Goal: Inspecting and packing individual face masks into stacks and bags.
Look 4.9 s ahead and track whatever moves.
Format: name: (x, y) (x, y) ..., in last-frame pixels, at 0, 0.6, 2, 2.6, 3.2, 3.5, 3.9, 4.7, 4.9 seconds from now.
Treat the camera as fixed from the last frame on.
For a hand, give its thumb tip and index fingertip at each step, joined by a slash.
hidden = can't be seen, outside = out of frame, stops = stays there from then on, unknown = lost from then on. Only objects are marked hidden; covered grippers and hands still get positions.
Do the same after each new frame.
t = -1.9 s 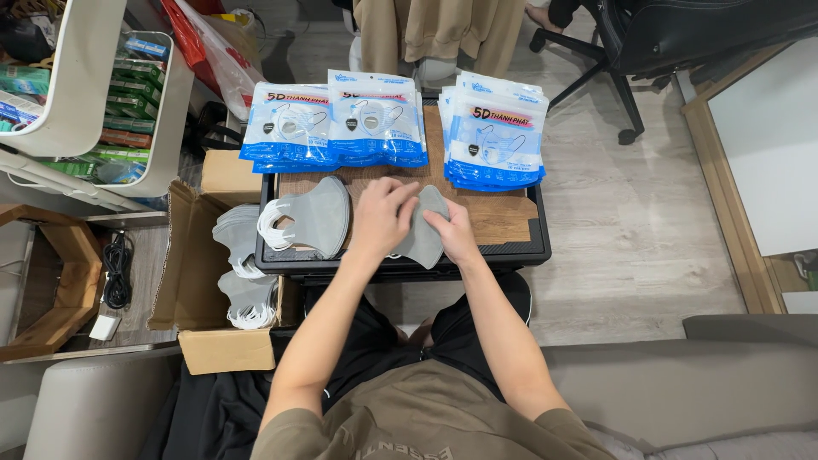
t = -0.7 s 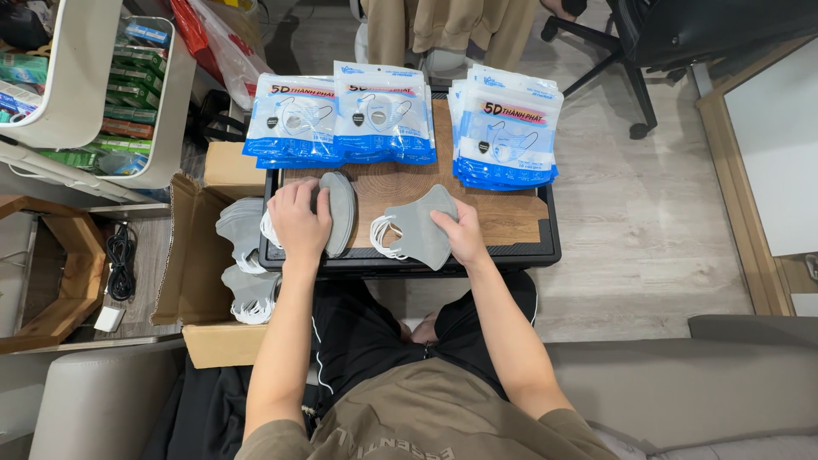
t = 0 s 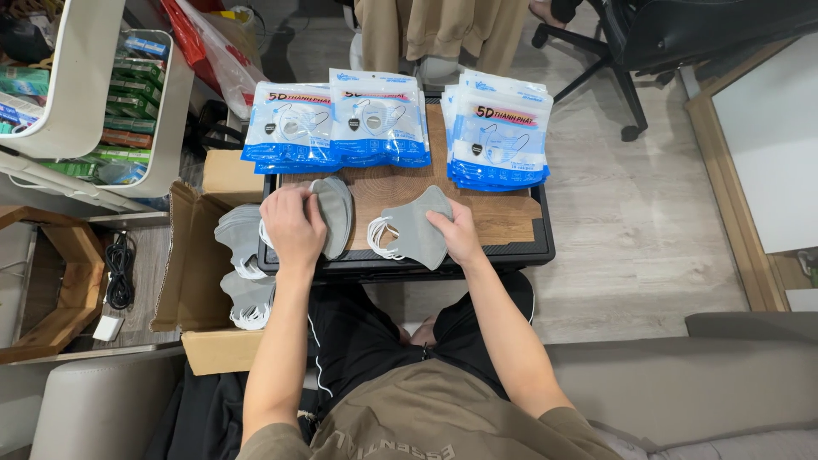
stack of gray face masks: (418, 229) (436, 233) (430, 230) (419, 227) (419, 227) (419, 227) (419, 227) (429, 229) (434, 228)
gray face mask: (326, 216) (407, 230) hidden hidden hidden hidden hidden hidden hidden
gray face mask: hidden (326, 216) (326, 216) (326, 216) (326, 216) (326, 216) (328, 213) (395, 229) (419, 228)
left hand: (313, 191)/(311, 196) (404, 201)/(403, 201) (423, 202)/(421, 197) (333, 182)/(334, 177) (325, 190)/(315, 187) (323, 189)/(314, 187) (317, 189)/(311, 193) (394, 201)/(385, 191) (415, 198)/(409, 191)

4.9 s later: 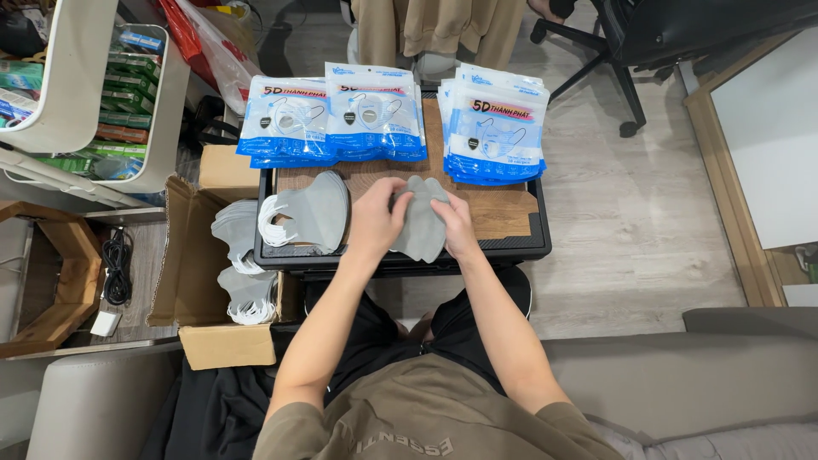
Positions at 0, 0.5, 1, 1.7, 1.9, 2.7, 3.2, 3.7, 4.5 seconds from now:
stack of gray face masks: (431, 224) (428, 225) (428, 224) (421, 223) (417, 224) (414, 222) (414, 221) (414, 222) (426, 224)
gray face mask: (314, 211) (314, 211) (314, 211) (314, 211) (314, 211) (314, 211) (314, 211) (329, 210) (423, 221)
left hand: (410, 193)/(405, 186) (424, 194)/(420, 191) (425, 194)/(418, 191) (412, 198)/(407, 200) (402, 195)/(396, 193) (329, 186)/(313, 176) (321, 185)/(312, 178) (320, 188)/(320, 189) (421, 193)/(417, 190)

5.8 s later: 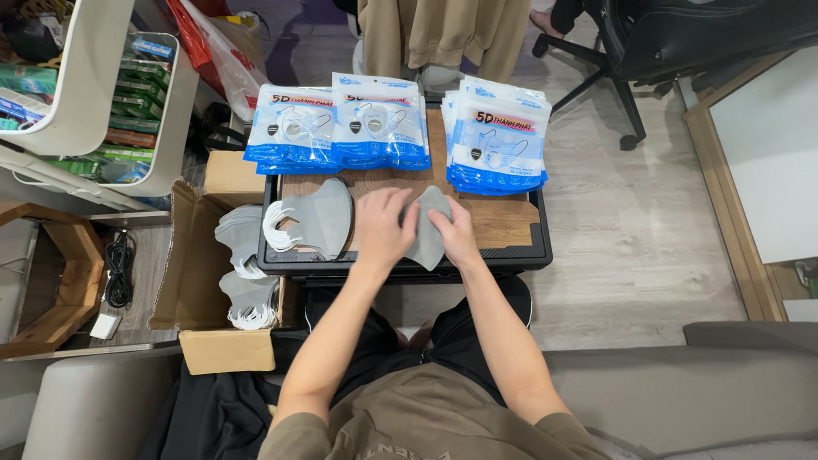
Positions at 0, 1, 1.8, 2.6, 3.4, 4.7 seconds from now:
stack of gray face masks: (426, 230) (416, 228) (431, 231) (425, 232) (421, 233) (460, 225)
gray face mask: (318, 218) (318, 218) (418, 230) hidden hidden hidden
left hand: (416, 204)/(412, 191) (325, 192)/(320, 186) (419, 204)/(410, 197) (421, 206)/(412, 207) (417, 214)/(409, 223) (474, 134)/(458, 124)
right hand: (432, 211)/(425, 205) (430, 210)/(422, 204) (438, 206)/(427, 203) (435, 208)/(424, 205) (436, 228)/(429, 225) (454, 216)/(452, 205)

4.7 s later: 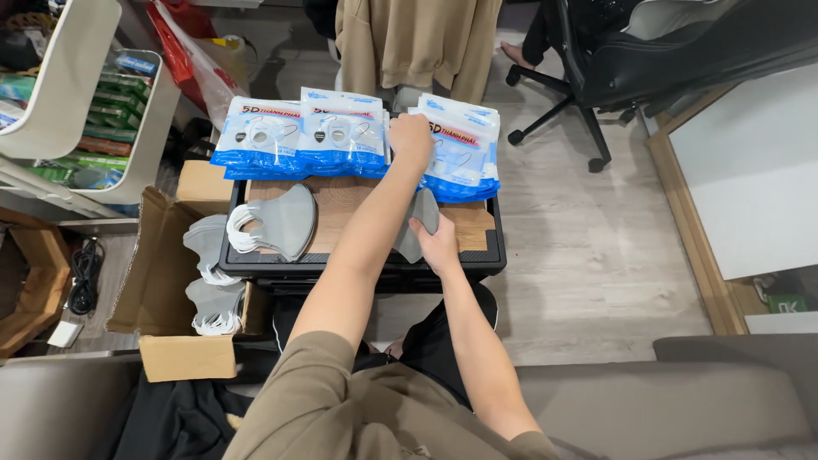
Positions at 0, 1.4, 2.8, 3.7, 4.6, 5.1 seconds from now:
stack of gray face masks: (418, 225) (407, 245) (423, 252) (410, 230) hidden hidden
blue and white mask bag: (456, 147) (346, 238) (370, 227) (384, 203) (386, 196) (392, 207)
left hand: (432, 139)/(416, 131) (377, 258)/(381, 233) (394, 258)/(402, 251) (393, 227)/(395, 228) (405, 251)/(407, 252) (399, 254)/(403, 249)
right hand: (411, 217)/(410, 207) (396, 246)/(403, 231) (415, 248)/(421, 263) (398, 220)/(400, 231) (405, 242)/(386, 226) (433, 248)/(423, 238)

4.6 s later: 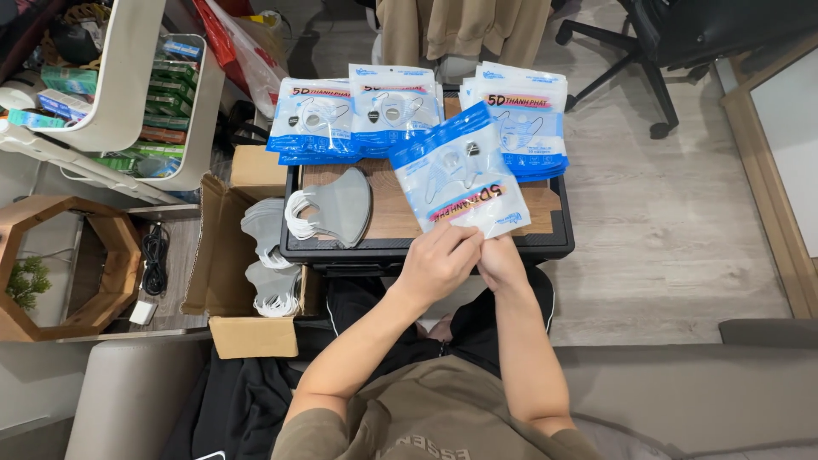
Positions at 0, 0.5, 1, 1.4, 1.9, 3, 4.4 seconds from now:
blue and white mask bag: (458, 176) (457, 189) (469, 203) (459, 222) (443, 240) (440, 254) (423, 259)
left hand: (476, 236)/(478, 237) (468, 238)/(472, 234) (469, 249)/(471, 248) (441, 227)/(453, 210) (419, 212)/(428, 215) (422, 232)/(425, 231) (398, 242)/(405, 241)
right hand: (477, 226)/(457, 208) (495, 234)/(485, 224) (491, 222)/(481, 214) (503, 243)/(491, 216) (482, 224)/(488, 208) (457, 235)/(462, 239) (474, 237)/(471, 239)

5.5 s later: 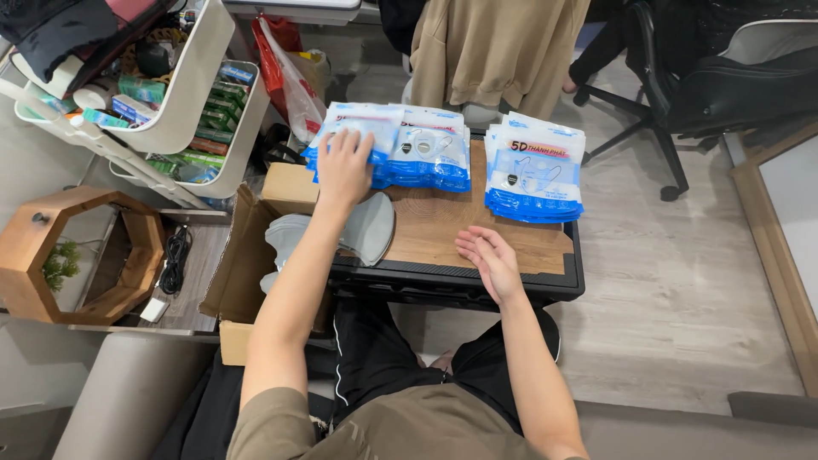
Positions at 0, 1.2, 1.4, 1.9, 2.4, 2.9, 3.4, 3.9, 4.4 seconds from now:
gray face mask: (366, 227) (370, 225) (391, 224) (450, 247) (451, 244) (450, 243) (451, 239) (461, 242) (465, 244)
gray face mask: hidden hidden hidden (373, 222) (373, 222) (373, 222) (377, 220) (422, 232) (459, 243)
left hand: (370, 158)/(372, 135) (372, 210)/(364, 198) (392, 211)/(389, 208) (451, 225)/(444, 218) (377, 199)/(376, 201) (377, 203)/(370, 196) (371, 202)/(369, 197) (417, 210)/(415, 210) (458, 216)/(447, 224)
right hand: (478, 239)/(471, 229) (465, 239)/(455, 231) (467, 235)/(457, 221) (455, 238)/(452, 232) (457, 234)/(455, 231) (458, 235)/(457, 234) (460, 228)/(456, 229) (468, 226)/(458, 222) (460, 234)/(456, 228)

